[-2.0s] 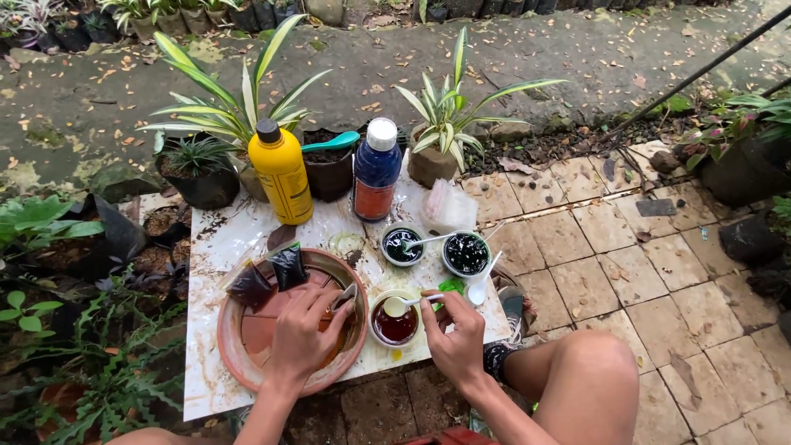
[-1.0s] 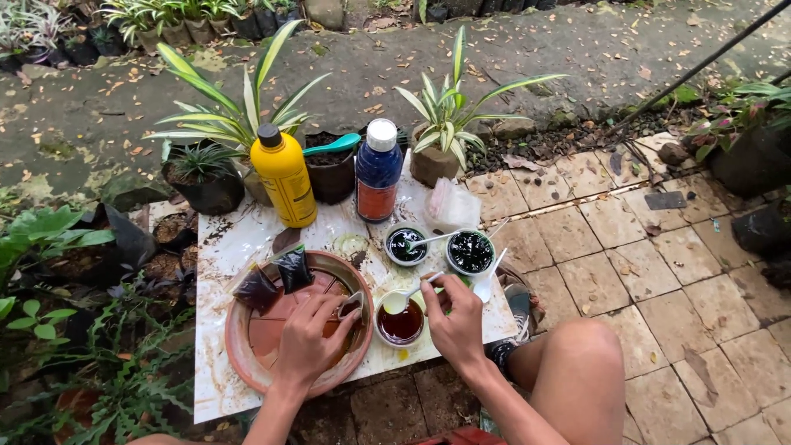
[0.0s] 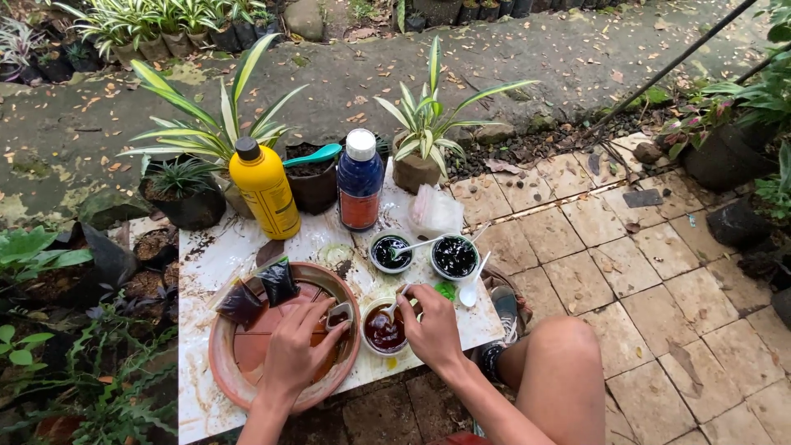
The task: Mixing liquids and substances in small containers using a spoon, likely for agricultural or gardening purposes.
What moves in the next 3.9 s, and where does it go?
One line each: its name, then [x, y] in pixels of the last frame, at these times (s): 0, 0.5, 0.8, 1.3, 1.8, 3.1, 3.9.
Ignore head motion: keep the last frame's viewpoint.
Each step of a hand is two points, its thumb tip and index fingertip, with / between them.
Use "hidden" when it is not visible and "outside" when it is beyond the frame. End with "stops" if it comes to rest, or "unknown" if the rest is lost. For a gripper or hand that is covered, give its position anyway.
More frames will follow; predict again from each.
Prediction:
white plastic spoon: [397, 304] [398, 304] [400, 297] [398, 308] [396, 311] [392, 294] [408, 286]
right hand: [397, 297]/[397, 296] [407, 295]/[405, 296] [416, 291]/[415, 288] [416, 295]/[414, 300] [412, 299]/[411, 302] [419, 286]/[414, 282] [436, 280]/[429, 277]

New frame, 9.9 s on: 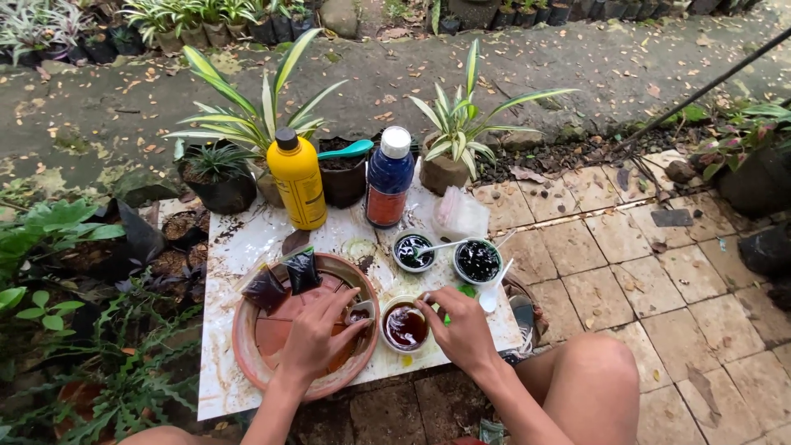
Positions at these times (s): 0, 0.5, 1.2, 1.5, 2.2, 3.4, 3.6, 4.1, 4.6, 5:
white plastic spoon: [423, 304] [423, 307] [430, 304] [431, 301] [403, 288] [425, 302] [424, 304] [420, 304] [421, 303] [430, 295]
right hand: [417, 306]/[419, 299] [421, 309]/[422, 303] [439, 289]/[440, 298] [448, 285]/[445, 296] [421, 281]/[417, 282] [441, 285]/[439, 297] [438, 288]/[435, 298] [425, 289]/[426, 302] [428, 288]/[430, 302] [448, 277]/[445, 290]

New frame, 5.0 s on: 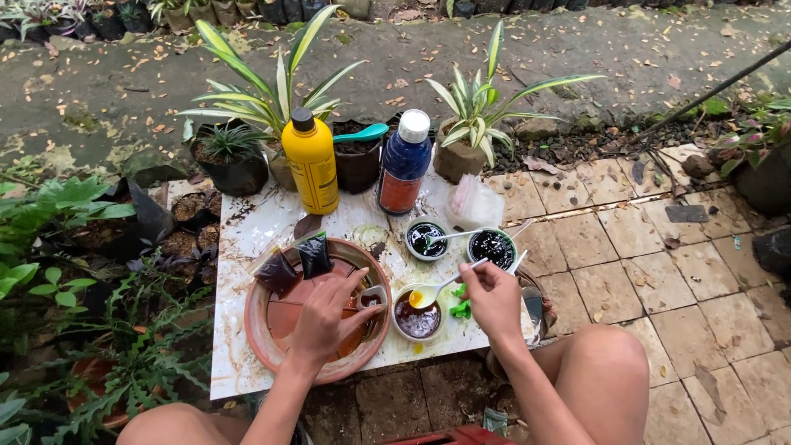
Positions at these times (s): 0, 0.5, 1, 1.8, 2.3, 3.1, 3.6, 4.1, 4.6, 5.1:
white plastic spoon: [442, 284] [435, 274] [399, 287] [435, 294] [435, 296] [437, 278] [403, 283] [438, 278] [432, 294] [433, 296]
right hand: [461, 267]/[458, 280] [457, 261]/[451, 271] [417, 282]/[413, 280] [450, 279]/[448, 286] [446, 282]/[445, 287] [461, 262]/[456, 268] [418, 277]/[416, 275] [460, 261]/[456, 269] [447, 276]/[445, 288] [445, 282]/[444, 288]

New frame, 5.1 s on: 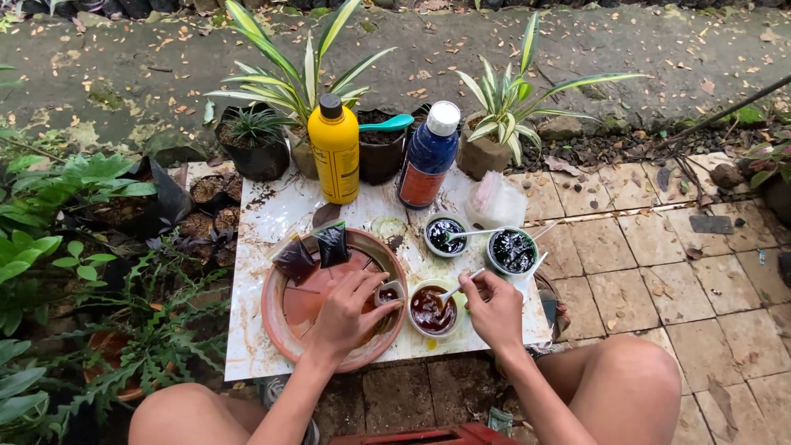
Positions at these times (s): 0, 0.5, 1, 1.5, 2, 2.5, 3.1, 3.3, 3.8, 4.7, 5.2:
white plastic spoon: [450, 293] [465, 281] [444, 272] [438, 272] [453, 289] [450, 293] [465, 286] [466, 280] [440, 273] [465, 278] [454, 287]
left hand: [396, 304]/[388, 277] [395, 301]/[388, 268] [398, 300]/[389, 262] [395, 300]/[386, 261] [395, 300]/[389, 271] [395, 302]/[387, 283] [395, 301]/[387, 284] [395, 302]/[388, 283] [396, 302]/[390, 273] [395, 302]/[387, 285] [396, 302]/[392, 283]
right hand: [463, 279]/[461, 285] [488, 266]/[483, 270] [469, 260]/[463, 267] [460, 270]/[454, 268] [471, 276]/[468, 283] [462, 281]/[461, 287] [485, 269]/[480, 275] [488, 265]/[483, 271] [460, 263]/[453, 269] [490, 265]/[486, 271] [475, 273]/[471, 278]

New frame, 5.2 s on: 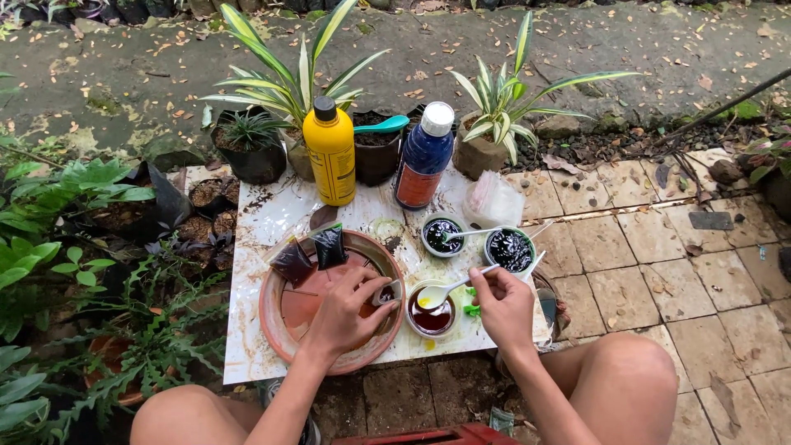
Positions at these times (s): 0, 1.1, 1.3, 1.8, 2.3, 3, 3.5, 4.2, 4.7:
right hand: [472, 272]/[468, 277] [466, 272]/[462, 279] [465, 272]/[462, 279] [465, 273]/[462, 280] [467, 273]/[464, 278] [463, 279]/[461, 284] [458, 283]/[458, 285] [499, 276]/[520, 265] [660, 390]/[693, 368]

